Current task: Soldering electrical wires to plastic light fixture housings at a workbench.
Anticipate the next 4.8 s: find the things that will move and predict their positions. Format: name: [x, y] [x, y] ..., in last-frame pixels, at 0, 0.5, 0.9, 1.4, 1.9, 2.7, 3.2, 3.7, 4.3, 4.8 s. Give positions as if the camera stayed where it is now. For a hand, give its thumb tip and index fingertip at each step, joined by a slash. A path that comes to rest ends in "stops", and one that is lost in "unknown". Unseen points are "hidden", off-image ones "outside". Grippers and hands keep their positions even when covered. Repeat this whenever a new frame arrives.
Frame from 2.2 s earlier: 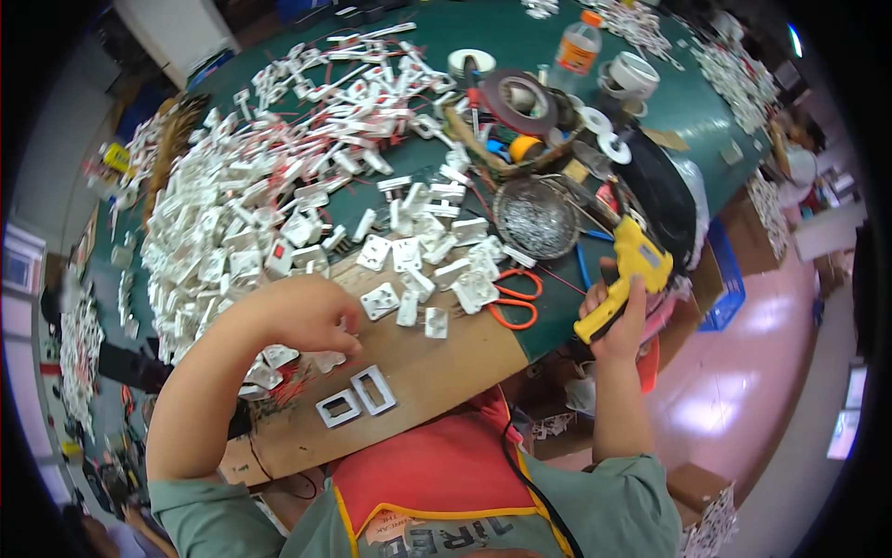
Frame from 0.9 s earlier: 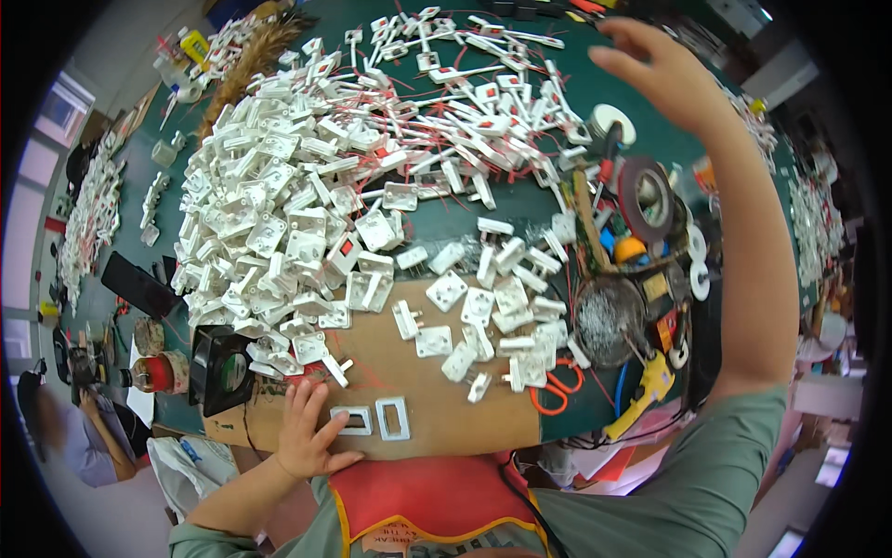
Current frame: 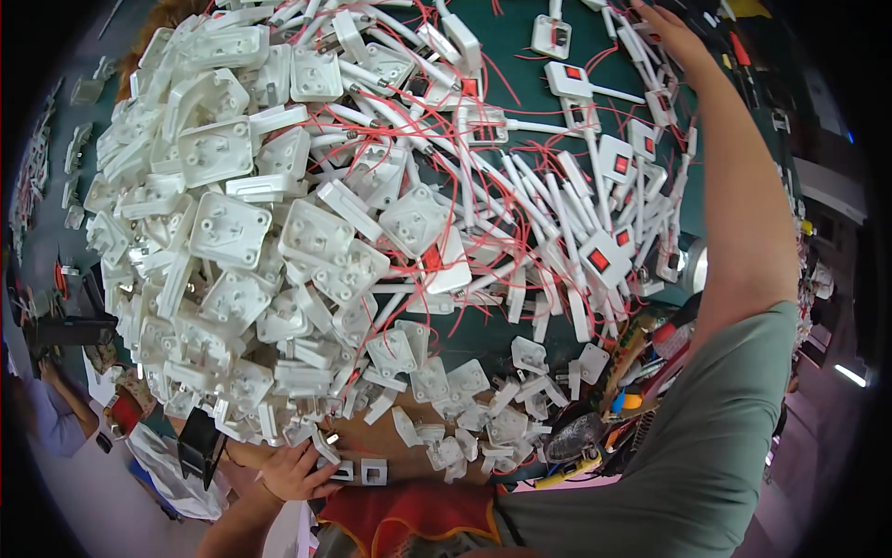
bunch of white housings with red switches and wires: [606, 119] [579, 120] [480, 235] [465, 278] [465, 278] [495, 230] [516, 264] stops
right hand: [634, 3]/[636, 12] [569, 53]/[588, 38] [456, 191]/[485, 126] [456, 69]/[466, 40] outside [507, 125]/[548, 109] [518, 186]/[553, 154] [548, 60]/[573, 69] [426, 64]/[452, 46] [348, 32]/[362, 20]

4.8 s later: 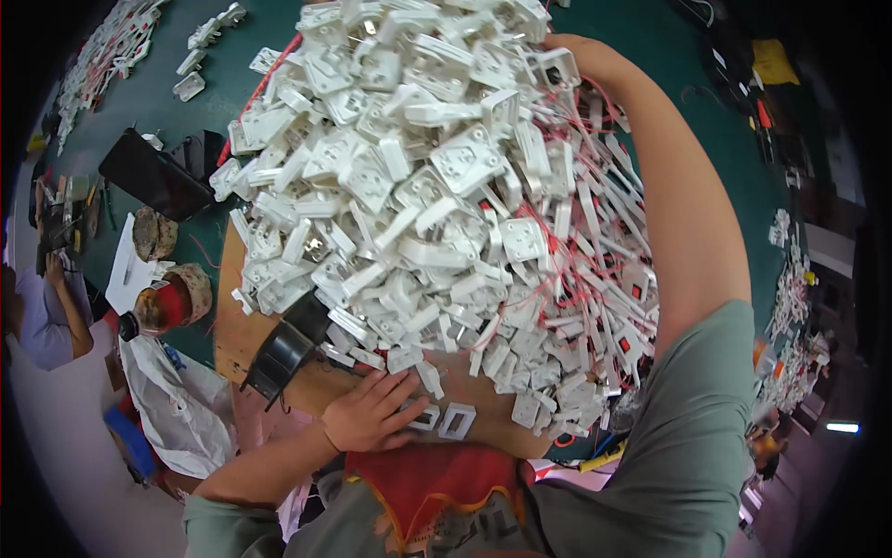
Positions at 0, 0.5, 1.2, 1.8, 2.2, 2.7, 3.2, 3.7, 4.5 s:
bunch of white housings with red switches and wires: [599, 237] [599, 237] [599, 237] [622, 241] [608, 225] [623, 297] stops
left hand: [412, 434]/[426, 402] [414, 428]/[435, 396] [422, 416]/[437, 391] [419, 418]/[430, 393] [416, 419]/[425, 396] [411, 414]/[421, 399] [404, 409]/[412, 399] [380, 386]/[381, 382] [438, 419]/[444, 421]
right hand: [544, 44]/[540, 39] [624, 89]/[628, 76] [671, 422]/[694, 391] [641, 334]/[653, 314] [646, 249]/[651, 230] [634, 385]/[650, 368] [554, 447]/[562, 438] [575, 450]/[583, 442] [611, 419]/[611, 403]

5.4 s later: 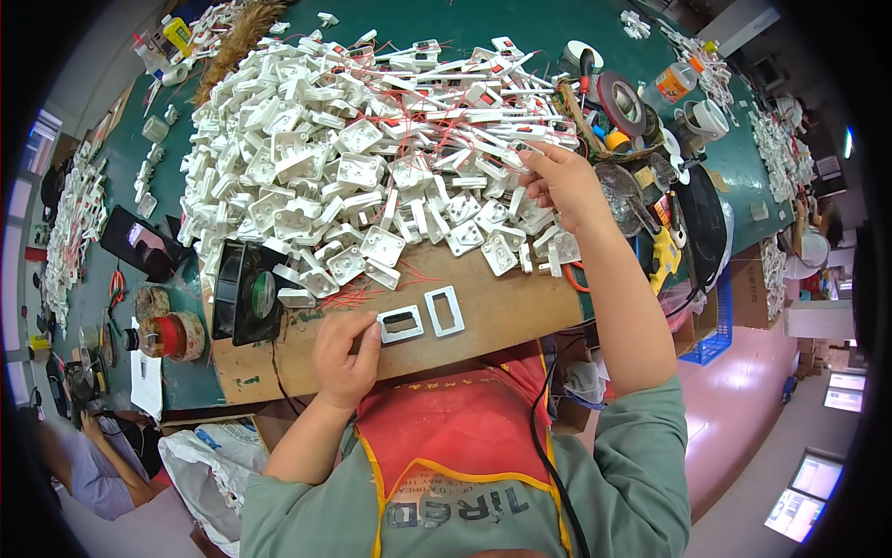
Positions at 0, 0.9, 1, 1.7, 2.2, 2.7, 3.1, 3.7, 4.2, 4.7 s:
white switch housing with stem and red wires: [519, 156] [562, 168] [548, 201] [374, 298] [397, 284] [385, 293] [348, 301] [348, 308] [345, 302] [379, 289]
white square plug cover: [499, 254] [499, 254] [499, 254] [499, 254] [499, 254] [499, 254] [504, 253] [509, 251] [436, 320] [436, 318]
left hand: [375, 327]/[371, 319] [378, 330]/[373, 319] [388, 333]/[381, 318] [394, 299]/[392, 280] [414, 291]/[410, 275] [396, 296]/[389, 278] [357, 302]/[354, 283] [358, 309]/[357, 291] [354, 305]/[353, 287] [390, 294]/[391, 277]
right hand: [523, 154]/[520, 148] [573, 193]/[572, 170] [560, 226]/[561, 199] [541, 325]/[552, 277] [671, 293]/[672, 272] [537, 311]/[540, 290] [507, 276]/[507, 258] [518, 272]/[515, 256] [457, 334]/[434, 303] [487, 331]/[472, 289]

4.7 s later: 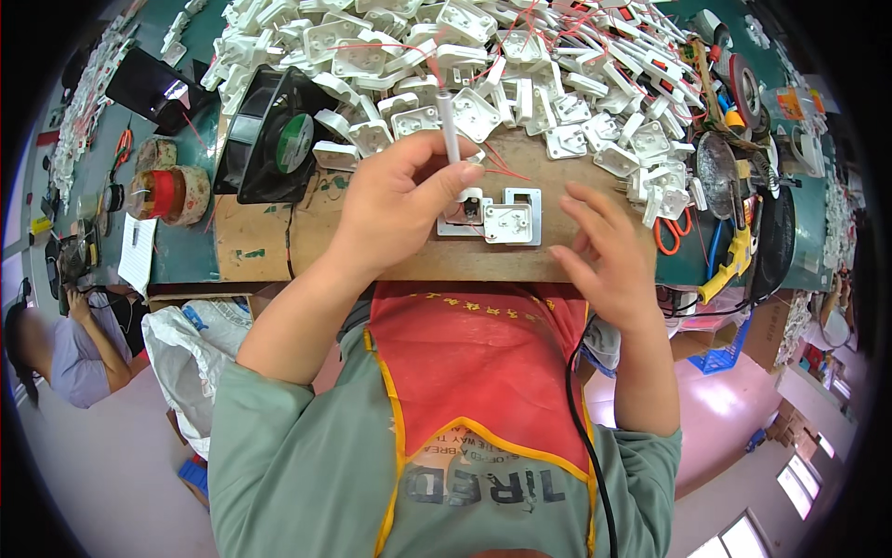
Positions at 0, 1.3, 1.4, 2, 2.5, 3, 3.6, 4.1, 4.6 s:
yellow soldering gun: [740, 247] [742, 256] [742, 253] [719, 290] [649, 295] stops
white switch housing with stem and red wires: [456, 165] [478, 170] [474, 169] stops
left hand: [469, 174]/[471, 156] [484, 225]/[500, 216] [488, 223]/[505, 213] [498, 228]/[500, 220] stops
right hand: [561, 257]/[562, 203] [720, 268]/[725, 283] [721, 270]/[726, 283] [703, 340]/[694, 294] [633, 350]/[615, 291] [634, 342]/[613, 308] stops

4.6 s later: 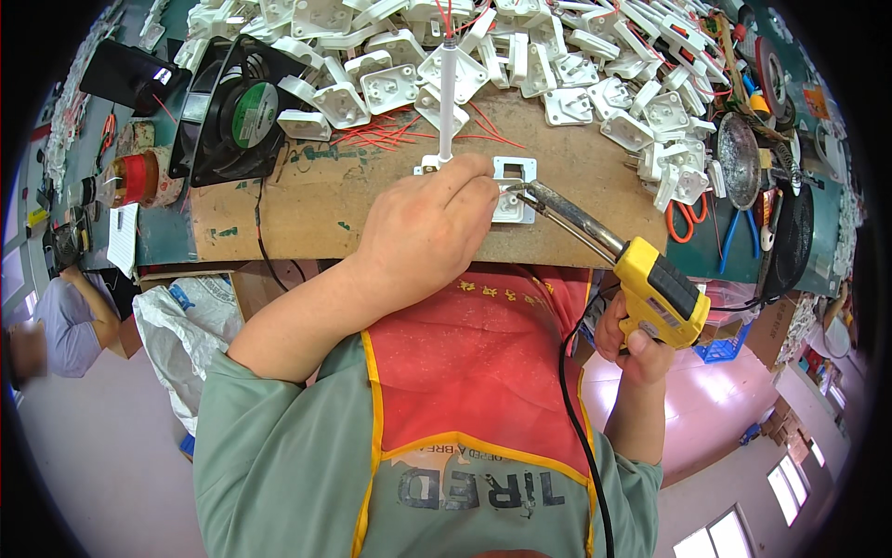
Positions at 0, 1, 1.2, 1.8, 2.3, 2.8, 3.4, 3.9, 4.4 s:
yellow soldering gun: [654, 285] [721, 302] [770, 313] [751, 282] [706, 288] [690, 285] [668, 271] [678, 278] [635, 313]
right hand: [636, 340]/[619, 296] [689, 353]/[675, 271] [734, 336]/[745, 277] [717, 299]/[719, 250] [670, 329]/[665, 254] [655, 327]/[650, 251] [636, 319]/[627, 242] [642, 322]/[631, 245] [592, 362]/[592, 290]

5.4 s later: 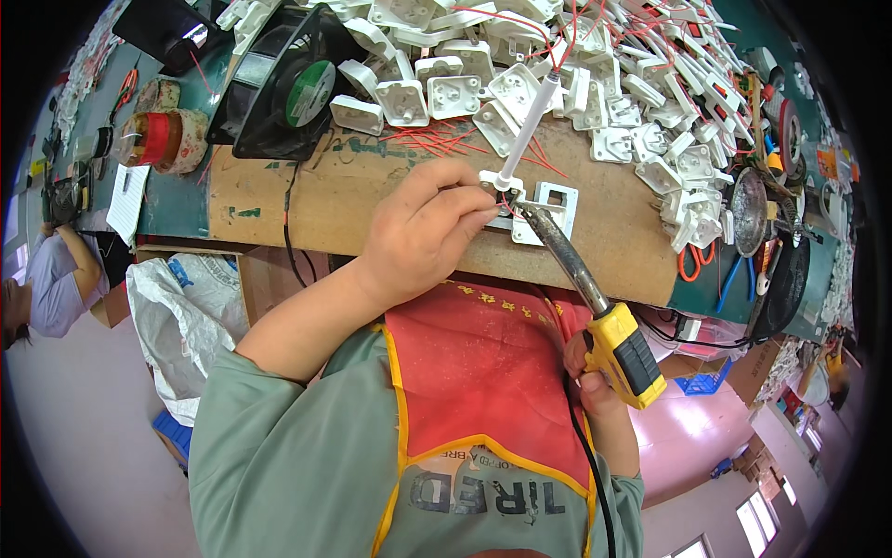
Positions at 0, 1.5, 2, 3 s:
yellow soldering gun: [622, 349] [614, 347] [615, 348] [724, 262]
left hand: [484, 211]/[489, 199] [482, 215]/[488, 202] [481, 214]/[488, 202] [504, 218]/[501, 210]
right hand: [575, 380]/[580, 354] [566, 369]/[570, 363] [570, 373]/[576, 363] [714, 282]/[693, 230]

